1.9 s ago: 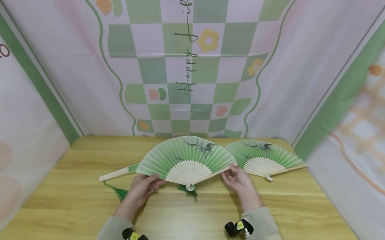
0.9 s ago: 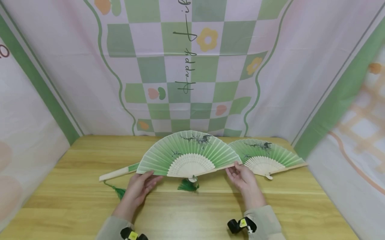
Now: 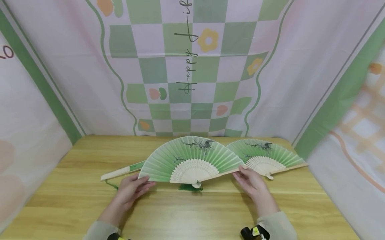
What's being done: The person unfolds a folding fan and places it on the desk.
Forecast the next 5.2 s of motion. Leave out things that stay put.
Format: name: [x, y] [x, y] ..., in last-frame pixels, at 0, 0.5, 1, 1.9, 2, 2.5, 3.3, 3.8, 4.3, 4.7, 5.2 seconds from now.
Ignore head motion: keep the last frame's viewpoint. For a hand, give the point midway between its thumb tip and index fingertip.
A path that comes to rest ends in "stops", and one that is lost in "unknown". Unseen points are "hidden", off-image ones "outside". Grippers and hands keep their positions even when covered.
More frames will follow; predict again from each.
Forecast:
green folding fan with tassel: [193, 161] [193, 164] [194, 171] [197, 184] [197, 183] [198, 187] stops
left hand: [157, 176] [157, 181] [157, 190] [158, 205] [157, 205] [153, 205] [139, 182] [131, 165] [129, 167] [130, 170] [130, 173]
right hand: [246, 166] [250, 172] [252, 179] [256, 188] [256, 188] [259, 193] [258, 175] [236, 157] [210, 152] [195, 151] [184, 155]

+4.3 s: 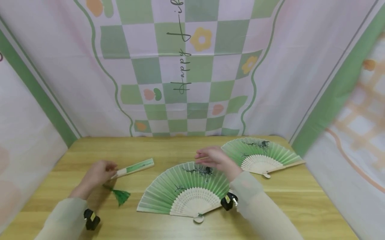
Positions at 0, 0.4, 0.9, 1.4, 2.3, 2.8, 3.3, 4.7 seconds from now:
green folding fan with tassel: [128, 170] [128, 170] [127, 170] [127, 172] [136, 173] [144, 176] [157, 178] [190, 188]
left hand: [125, 170] [126, 173] [126, 175] [127, 177] [138, 178] [147, 181] [162, 180] [197, 182]
right hand: [206, 152] [191, 152] [181, 156] [175, 158] [169, 156] [170, 158] [179, 155] [205, 162]

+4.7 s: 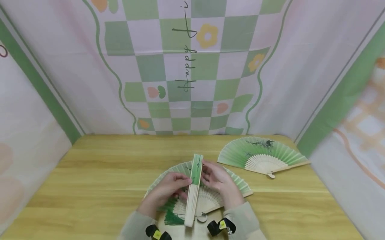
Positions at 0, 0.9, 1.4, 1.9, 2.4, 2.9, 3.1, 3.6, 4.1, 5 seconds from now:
green folding fan with tassel: [194, 187] [194, 186] [194, 183] [195, 179] [195, 176] [195, 174] [195, 174] [197, 174] [196, 170] [197, 166]
left hand: [201, 182] [201, 181] [199, 179] [196, 176] [194, 174] [192, 173] [192, 173] [192, 174] [189, 170] [187, 170]
right hand: [209, 162] [210, 165] [213, 164] [214, 162] [219, 162] [224, 162] [224, 161] [228, 162] [231, 161] [238, 160]

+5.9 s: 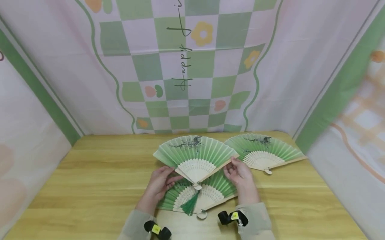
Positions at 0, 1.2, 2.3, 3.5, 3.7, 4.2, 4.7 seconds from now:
green folding fan with tassel: [196, 160] [192, 153] [185, 146] [133, 140] [128, 139] [129, 147] [130, 154]
left hand: [183, 169] [177, 166] [168, 161] [115, 155] [110, 154] [104, 161] [96, 166]
right hand: [239, 156] [242, 156] [237, 156] [188, 147] [182, 147] [181, 150] [183, 152]

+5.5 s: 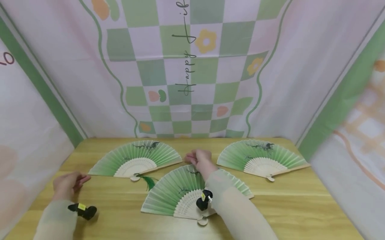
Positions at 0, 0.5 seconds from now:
left hand: [90, 174] [99, 166]
right hand: [200, 152] [219, 147]

